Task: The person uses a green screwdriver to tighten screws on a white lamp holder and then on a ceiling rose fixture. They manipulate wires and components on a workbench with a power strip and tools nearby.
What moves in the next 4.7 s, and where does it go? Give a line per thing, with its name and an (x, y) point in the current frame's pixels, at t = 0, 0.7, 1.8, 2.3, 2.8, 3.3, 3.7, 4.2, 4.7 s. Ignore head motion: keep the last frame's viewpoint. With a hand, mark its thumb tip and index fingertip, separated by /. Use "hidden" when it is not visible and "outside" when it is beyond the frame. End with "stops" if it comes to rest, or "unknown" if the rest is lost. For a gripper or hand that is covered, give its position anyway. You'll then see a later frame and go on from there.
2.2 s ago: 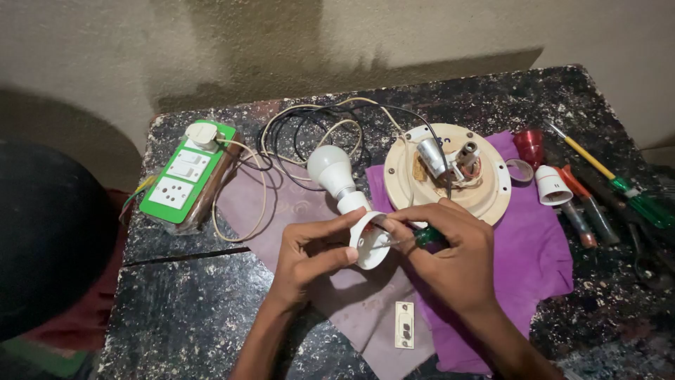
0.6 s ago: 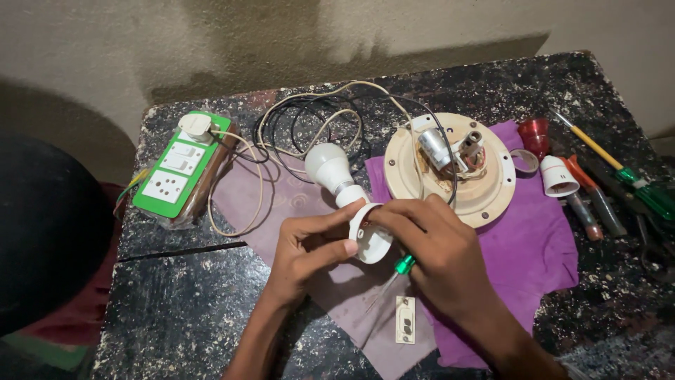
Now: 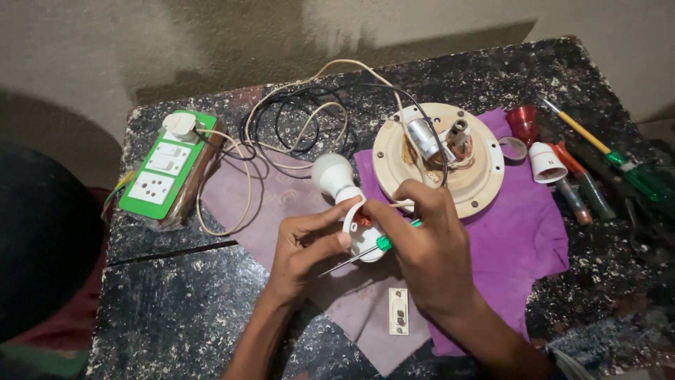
white lamp holder with bulb: (351, 203) (347, 201) (345, 198) (331, 193) (336, 196) (344, 200) (342, 207) (337, 206) (335, 203)
green-handled screwdriver: (383, 244) (390, 242) (432, 219) (424, 234) (437, 227) (456, 192) (438, 221) (417, 231) (406, 243)
black and beige wires: (392, 87) (354, 83) (351, 82) (346, 78) (338, 87) (343, 83) (345, 97) (336, 100) (335, 99)
left hand: (345, 241)/(358, 201) (335, 226)/(351, 192) (331, 221)/(345, 190) (317, 214)/(333, 185) (322, 217)/(339, 189) (336, 226)/(353, 200) (328, 220)/(346, 195) (317, 218)/(342, 197) (310, 219)/(335, 195)
right hand: (386, 229)/(372, 201) (364, 214)/(359, 196) (397, 192)/(390, 177) (392, 225)/(402, 208) (393, 201)/(385, 179) (425, 176)/(414, 177) (406, 209)/(404, 198) (384, 217)/(385, 204) (372, 223)/(373, 209)

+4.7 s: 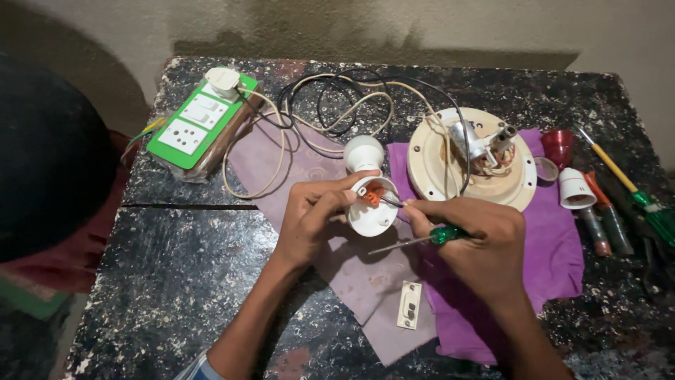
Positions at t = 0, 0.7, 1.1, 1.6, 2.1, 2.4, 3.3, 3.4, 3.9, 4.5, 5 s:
green-handled screwdriver: (439, 236) (434, 240) (426, 244) (442, 242) (432, 242) (434, 236) (422, 240) (421, 242) (414, 244) (421, 246) (414, 255)
left hand: (343, 197)/(369, 180) (347, 208)/(373, 179) (344, 204)/(370, 176) (349, 221)/(376, 188) (349, 215)/(374, 187) (348, 218)/(375, 189) (348, 218)/(375, 188) (348, 218)/(376, 188) (350, 215)/(377, 185) (347, 217)/(377, 187) (345, 219)/(376, 188)
right hand: (407, 211)/(411, 198) (407, 210)/(411, 197) (401, 222)/(406, 205) (415, 223)/(419, 212) (410, 227)/(413, 215) (413, 222)/(416, 208) (401, 216)/(406, 194) (402, 216)/(403, 194) (413, 227)/(401, 199) (400, 221)/(403, 203) (397, 228)/(399, 211)

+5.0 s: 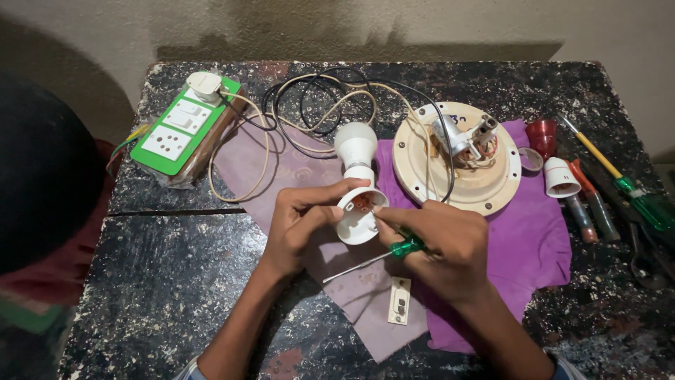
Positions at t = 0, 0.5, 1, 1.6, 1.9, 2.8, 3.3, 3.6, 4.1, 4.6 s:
white lamp holder with bulb: (360, 187) (361, 191) (354, 181) (352, 164) (341, 167) (331, 164) stops
green-handled screwdriver: (399, 250) (405, 237) (420, 234) (402, 228) (405, 225) (402, 191) (394, 221) (389, 220) (385, 221) (397, 206)
black and beige wires: (386, 84) (383, 88) (385, 80) (375, 74) (364, 79) (354, 78) stops
left hand: (331, 218)/(361, 186) (338, 221)/(365, 188) (361, 223)/(363, 175) (367, 199)/(354, 162) (367, 198)/(352, 164) (361, 190)/(343, 159) (359, 195)/(343, 160) (359, 196)/(343, 161) (357, 194)/(343, 160) (365, 194)/(351, 165)
right hand: (382, 225)/(383, 208) (380, 214)/(383, 196) (394, 214)/(379, 187) (381, 205)/(384, 183) (378, 202)/(378, 184) (396, 204)/(400, 184) (386, 222)/(387, 202) (383, 223)/(384, 200) (379, 224)/(380, 202) (385, 215)/(424, 194)

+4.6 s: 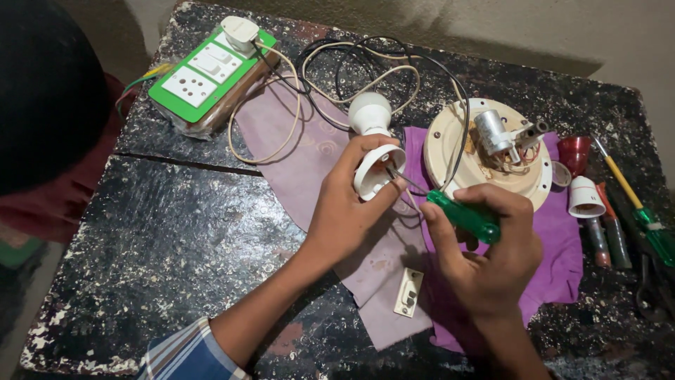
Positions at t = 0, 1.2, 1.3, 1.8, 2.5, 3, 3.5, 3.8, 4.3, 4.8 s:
green-handled screwdriver: (440, 201) (384, 215) (381, 217) (373, 218) (379, 212) (372, 219) (360, 226) (360, 225) (392, 218) (405, 212)
black and beige wires: (424, 58) (417, 55) (418, 55) (415, 54) (415, 53) (413, 55) (416, 57) (416, 61) (414, 56) (404, 57)
left hand: (403, 182)/(395, 149) (399, 179)/(387, 147) (398, 179)/(387, 147) (397, 180)/(386, 145) stops
right hand: (427, 208)/(472, 193) (387, 260)/(384, 245) (383, 267)/(378, 251) (355, 271)/(347, 263) (365, 264)/(360, 254) (371, 264)/(370, 245) (353, 277)/(340, 257) (349, 276)/(339, 258) (368, 260)/(388, 228) (409, 222)/(427, 212)

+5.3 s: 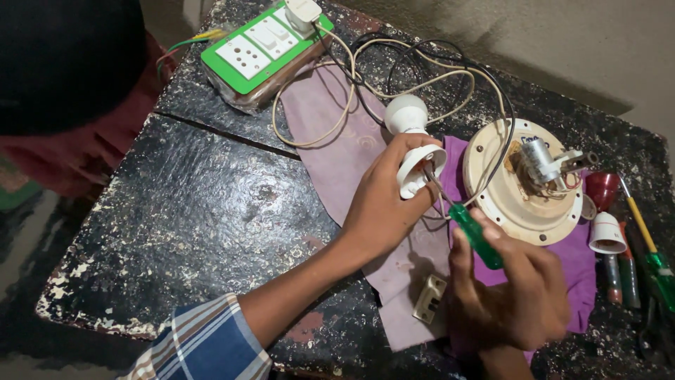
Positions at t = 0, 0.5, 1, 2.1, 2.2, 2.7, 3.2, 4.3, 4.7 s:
white lamp holder with bulb: (416, 149) (415, 146) (414, 143) (409, 143) (412, 142) (426, 149) (450, 157) (428, 156) (426, 153)
green-handled screwdriver: (461, 215) (466, 210) (466, 206) (464, 198) (482, 193) (496, 216) (490, 218) (494, 218) (507, 195)
black and beige wires: (475, 68) (477, 70) (473, 70) (480, 73) (480, 70) (487, 69) (500, 70) (487, 80) (500, 92)
left hand: (436, 185)/(433, 149) (436, 183)/(431, 143) (435, 183)/(428, 139) (430, 180)/(424, 142) (428, 183)/(424, 142) (444, 192)/(438, 150) (450, 211)/(469, 165) (451, 190)/(445, 160) (450, 188)/(443, 155)
right hand: (463, 227)/(494, 227) (473, 231)/(505, 227) (483, 224)/(494, 207) (485, 219)/(488, 214) (502, 214)/(515, 207) (464, 193)/(470, 184) (463, 192)/(477, 181) (518, 205)/(519, 177) (536, 197)/(549, 199)

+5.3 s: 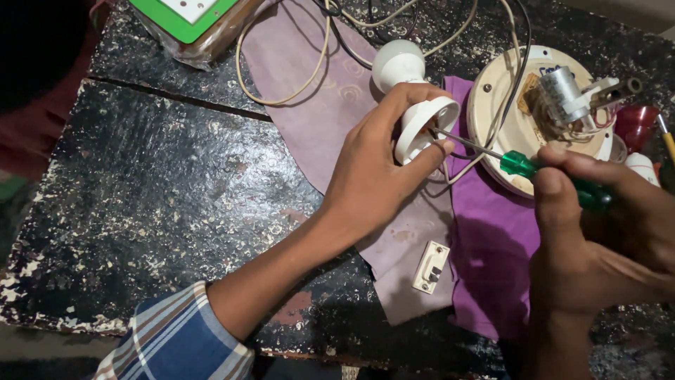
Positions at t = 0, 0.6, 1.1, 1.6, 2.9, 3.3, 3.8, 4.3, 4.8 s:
white lamp holder with bulb: (418, 103) (417, 102) (417, 99) (417, 100) (415, 107) (406, 91) (443, 106) (448, 110) (450, 108)
green-handled screwdriver: (517, 164) (521, 163) (506, 162) (509, 165) (491, 169) (477, 160) (574, 224) hidden hidden
black and beige wires: (514, 15) (516, 14) (524, 27) (526, 29) (523, 44) (521, 44) (554, 4) outside outside
left hand: (452, 146)/(441, 101) (449, 147)/(442, 97) (446, 143)/(437, 95) (450, 143)/(437, 100) (441, 147)/(440, 98) (439, 132)/(430, 78) (458, 181)/(472, 104) (449, 173)/(466, 113) (451, 172)/(467, 112)
right hand: (559, 167)/(572, 162) (554, 175)/(576, 168) (528, 169)/(562, 144) (531, 180)/(562, 171) (499, 187)/(526, 173) (477, 172)/(489, 170) (662, 182)/(632, 169) (485, 156)/(494, 147) (471, 160)/(487, 148)

